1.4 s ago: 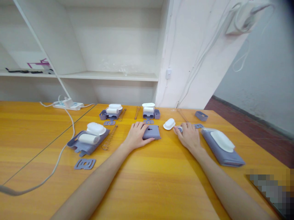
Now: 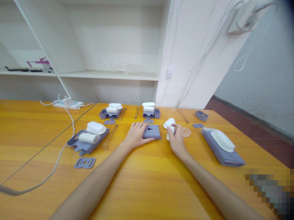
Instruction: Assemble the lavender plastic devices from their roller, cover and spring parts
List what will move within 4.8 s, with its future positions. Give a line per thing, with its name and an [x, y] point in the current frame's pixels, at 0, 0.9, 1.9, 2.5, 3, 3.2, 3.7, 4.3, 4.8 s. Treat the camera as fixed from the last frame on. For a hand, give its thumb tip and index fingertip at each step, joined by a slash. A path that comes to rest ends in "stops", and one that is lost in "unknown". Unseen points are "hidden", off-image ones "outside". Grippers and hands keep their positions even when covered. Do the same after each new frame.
white roller: [170, 132] [164, 132] [163, 132] [163, 133] [162, 132] [162, 132] [160, 127] stops
clear plastic cover: [185, 132] [185, 132] [185, 132] [185, 132] [185, 132] [185, 132] [185, 132] [174, 135] [164, 137]
left hand: [154, 140]/[150, 126] [155, 142]/[150, 126] [155, 142]/[151, 125] [154, 142]/[150, 125] [154, 141]/[150, 125] [154, 141]/[150, 125] [153, 138]/[147, 122] stops
right hand: [169, 128]/[171, 125] [164, 130]/[164, 125] [162, 130]/[162, 126] [162, 131]/[161, 127] [156, 141]/[159, 127] [156, 141]/[159, 127] [157, 137]/[159, 125] [176, 132]/[185, 123] [162, 140]/[167, 122]

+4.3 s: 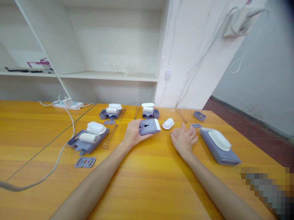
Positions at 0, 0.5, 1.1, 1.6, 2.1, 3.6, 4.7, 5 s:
lavender plastic device body: [147, 127] [147, 128] [148, 131] [148, 131] [148, 131] [149, 134] stops
white roller: [157, 125] [158, 126] [160, 130] [161, 129] [160, 131] [159, 133] hidden hidden
clear plastic cover: [171, 135] [163, 137] [163, 130] [163, 130] [162, 131] [161, 134] hidden hidden
white oval brush piece: [168, 123] [168, 123] [168, 123] [168, 123] [168, 123] [168, 126] [155, 130] [153, 130]
left hand: [151, 135]/[143, 121] [152, 137]/[145, 121] [153, 140]/[146, 123] [152, 140]/[146, 123] [152, 141]/[147, 123] [153, 142]/[148, 123] [153, 142]/[149, 123] [152, 136]/[151, 125]
right hand: [174, 132]/[183, 123] [161, 139]/[165, 122] [159, 137]/[167, 121] [160, 137]/[164, 122] [158, 139]/[162, 124] [167, 130]/[169, 129] [161, 135]/[161, 130] [159, 138]/[156, 128]

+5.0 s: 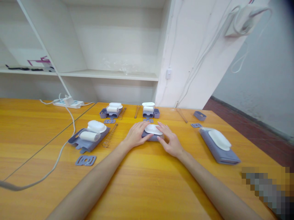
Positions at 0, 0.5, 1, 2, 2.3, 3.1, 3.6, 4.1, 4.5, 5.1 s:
white oval brush piece: [153, 130] [152, 129] [152, 129] [148, 128] [148, 128] [146, 126] [145, 127] [147, 128] stops
left hand: [152, 136]/[151, 124] [148, 134]/[150, 126] [148, 131]/[149, 124] [149, 131]/[147, 124] [146, 131]/[146, 125] [147, 127]/[145, 125] [144, 125]/[145, 124] [146, 128]/[146, 126] stops

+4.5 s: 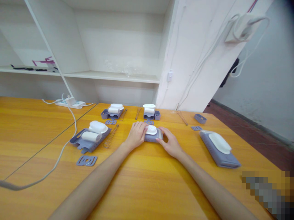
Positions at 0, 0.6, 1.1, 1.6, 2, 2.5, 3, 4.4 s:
white roller: [160, 134] [160, 134] [161, 134] [161, 135] [161, 135] [162, 133] [161, 135] [166, 136]
clear plastic cover: [161, 135] [162, 135] [162, 135] [162, 135] [162, 135] [163, 134] [162, 136] [167, 136]
left hand: [147, 129]/[149, 128] [146, 129]/[148, 127] [149, 130]/[148, 126] [149, 131]/[149, 127] [146, 127]/[146, 125] [147, 129]/[147, 126] [151, 133]/[148, 123] [155, 141]/[149, 128]

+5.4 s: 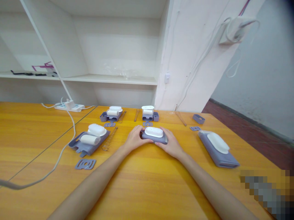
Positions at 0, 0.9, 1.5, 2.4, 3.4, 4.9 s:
metal wire spring: [181, 119] [181, 119] [181, 119] [181, 119] [181, 119] [184, 127]
right hand: [157, 143]/[160, 128] [162, 135]/[161, 127] [164, 133]/[162, 126] [176, 123]/[175, 119] [185, 122]/[187, 129] [182, 129]/[189, 124]

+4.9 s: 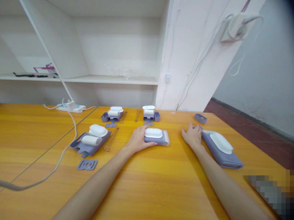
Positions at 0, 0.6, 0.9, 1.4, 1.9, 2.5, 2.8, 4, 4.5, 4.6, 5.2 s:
lavender plastic device body: [153, 139] [152, 136] [151, 134] [149, 131] [146, 129] stops
white roller: [165, 137] [164, 134] [162, 132] [159, 130] [157, 128] stops
clear plastic cover: [167, 137] [165, 135] [163, 133] [161, 131] [159, 128] stops
white oval brush piece: [153, 133] [152, 130] [151, 129] [149, 126] [146, 124] stops
metal wire spring: [186, 127] [180, 129] [178, 130] [172, 131] [167, 131] [170, 133] [167, 134] [173, 131] [171, 134] stops
lavender slotted plate: [200, 128] [197, 130] [189, 132] [176, 136] [162, 140] [160, 143] [160, 145] [155, 137] [155, 138] stops
left hand: [156, 144]/[150, 126] [155, 141]/[149, 126] [154, 139]/[147, 125] [150, 135]/[143, 123] [155, 139]/[154, 132] [161, 151]/[159, 145] [161, 148]/[159, 144] [154, 139]/[156, 133] [155, 139]/[157, 135] [155, 139]/[157, 136] [153, 137]/[155, 136]
right hand: [184, 128]/[191, 124] [179, 130]/[183, 123] [179, 132]/[181, 127] [173, 134]/[172, 129] [165, 132]/[165, 127] [171, 129]/[169, 124] [170, 132]/[171, 123] [165, 131]/[165, 133] [160, 134]/[161, 131] [159, 135]/[160, 131] [158, 136]/[159, 136]

